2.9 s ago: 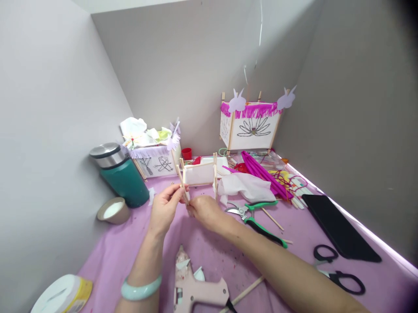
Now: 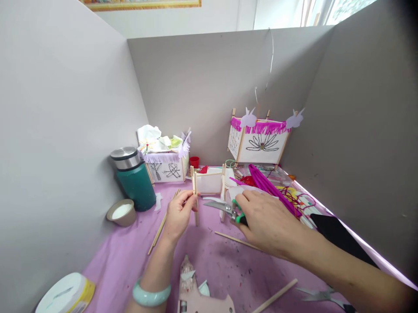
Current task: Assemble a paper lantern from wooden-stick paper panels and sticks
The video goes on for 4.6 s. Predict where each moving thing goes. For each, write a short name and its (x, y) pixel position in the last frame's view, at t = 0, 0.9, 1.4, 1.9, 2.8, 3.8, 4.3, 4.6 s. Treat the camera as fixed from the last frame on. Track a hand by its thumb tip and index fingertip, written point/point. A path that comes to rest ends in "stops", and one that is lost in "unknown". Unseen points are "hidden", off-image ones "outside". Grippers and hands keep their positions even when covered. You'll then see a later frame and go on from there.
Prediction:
green and black pruning shears: (234, 210) (218, 202) (216, 203) (217, 203) (241, 210) (243, 237) (240, 231) (242, 234)
thin wooden stick: (195, 200) (196, 199) (196, 200) (196, 200) (213, 202) (228, 216) (224, 214) (227, 218)
left hand: (196, 195)/(200, 194) (196, 195)/(201, 198) (195, 196)/(201, 196) (195, 196)/(201, 198) (190, 196)/(188, 186) (232, 215)/(233, 231) (228, 214)/(229, 218) (229, 215)/(232, 227)
right hand: (236, 217)/(240, 211) (222, 206)/(222, 199) (222, 204)/(222, 199) (223, 204)/(222, 199) (238, 218)/(241, 214) (242, 243)/(244, 244) (240, 238)/(241, 239) (241, 243)/(241, 241)

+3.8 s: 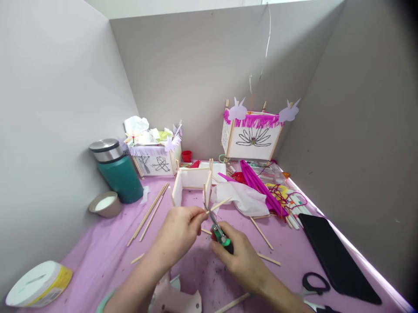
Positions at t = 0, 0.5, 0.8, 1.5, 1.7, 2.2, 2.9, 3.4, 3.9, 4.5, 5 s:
green and black pruning shears: (221, 235) (220, 231) (220, 234) (216, 230) (218, 233) (215, 229) (216, 234) (215, 230) (217, 232) (215, 232) (212, 232)
left hand: (206, 213)/(206, 230) (203, 212)/(205, 216) (204, 213)/(206, 225) (200, 211)/(204, 216) (202, 213)/(202, 227) (202, 212)/(199, 227) (206, 216)/(201, 233) (201, 212)/(202, 221) (205, 213)/(200, 229) (202, 214)/(200, 230) (201, 214)/(196, 231)
right hand: (214, 242)/(216, 243) (214, 237)/(215, 237) (214, 242)/(214, 240) (212, 239)/(212, 237) stops

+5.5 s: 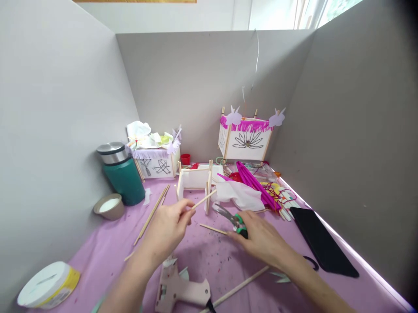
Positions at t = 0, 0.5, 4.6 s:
green and black pruning shears: (239, 224) (249, 223) (249, 223)
thin wooden stick: (190, 210) (204, 217) (152, 198)
folded magenta paper: (256, 185) (256, 185) (273, 163)
left hand: (193, 209)/(196, 209) (207, 219)/(208, 219) (160, 199)/(157, 200)
right hand: (230, 233)/(235, 224) (219, 219)/(218, 207) (264, 163)/(274, 159)

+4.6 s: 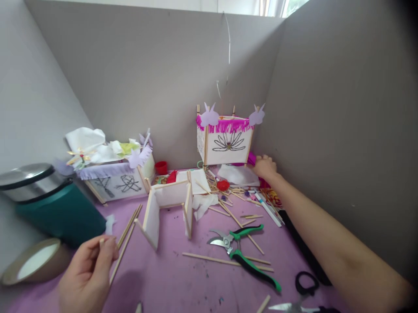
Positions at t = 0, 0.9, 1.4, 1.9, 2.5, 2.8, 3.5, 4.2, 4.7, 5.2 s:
green and black pruning shears: (240, 249) (240, 249) (240, 249) (240, 249) (240, 249) (240, 249) (240, 249) (240, 249) (240, 249) (253, 270)
thin wooden stick: (103, 243) (103, 261) (132, 281) (180, 259) (179, 262) (180, 259) (182, 261) (186, 246) (187, 248) (190, 267)
thin wooden stick: (227, 262) (220, 270) (217, 237) (190, 232) (179, 245) (178, 243) (179, 248) (182, 237) (184, 239) (187, 253)
left hand: (115, 242)/(114, 242) (96, 243)/(110, 231) (123, 251)/(131, 254) (186, 242)/(192, 240) (181, 248)/(189, 234) (183, 246)/(189, 233) (190, 257)/(190, 256) (189, 244)/(193, 237) (193, 245)/(195, 237) (194, 242)/(195, 237)
right hand: (248, 164)/(257, 160) (226, 266)/(226, 272) (216, 239)/(215, 240) (188, 256)/(186, 258) (184, 269)/(182, 279) (181, 278)/(181, 278) (182, 281)/(184, 279) (185, 271)/(188, 273) (187, 274)/(188, 278) (219, 282)/(216, 243)

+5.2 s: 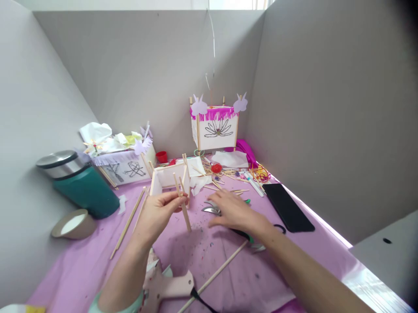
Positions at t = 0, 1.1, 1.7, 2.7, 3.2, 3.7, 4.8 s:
green and black pruning shears: (230, 215) (213, 197) (206, 201) (205, 202) (212, 202) (211, 213) (215, 214)
thin wooden stick: (185, 213) (185, 216) (185, 215) (185, 215) (182, 195) (153, 228) (144, 239)
thin wooden stick: (182, 203) (183, 205) (183, 205) (183, 206) (191, 186) (175, 213) (191, 199)
left hand: (187, 197)/(188, 196) (190, 199)/(193, 195) (189, 201)/(191, 197) (191, 200)/(192, 198) (192, 190)/(197, 195) (192, 196)/(194, 199) (200, 197)/(198, 214)
right hand: (209, 229)/(207, 206) (226, 206)/(215, 193) (221, 206)/(210, 196) (222, 205)/(211, 196) (221, 216)/(210, 203) (214, 227)/(207, 217) (218, 232)/(208, 218)

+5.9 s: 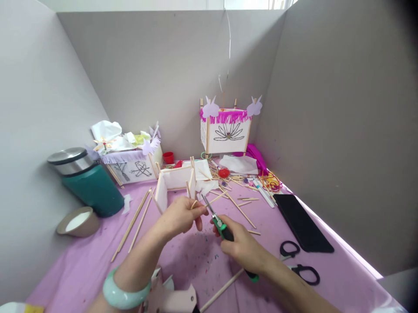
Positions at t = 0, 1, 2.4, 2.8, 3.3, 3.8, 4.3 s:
thin wooden stick: hidden (152, 233) (165, 246) (163, 246) (161, 246) (153, 235) (164, 238)
thin wooden stick: (194, 204) (182, 215) (192, 206) (199, 201) (193, 207) (182, 218) (182, 217)
left hand: (208, 208)/(207, 219) (202, 203)/(199, 215) (208, 208)/(202, 225) (206, 203)/(201, 217) (206, 208)/(198, 226) (201, 204)/(199, 212) (207, 208)/(206, 217)
right hand: (225, 244)/(211, 229) (219, 237)/(213, 228) (224, 243)/(212, 227) (223, 237)/(216, 228) (221, 241)/(211, 228) (219, 236)/(213, 227) (222, 243)/(210, 229)

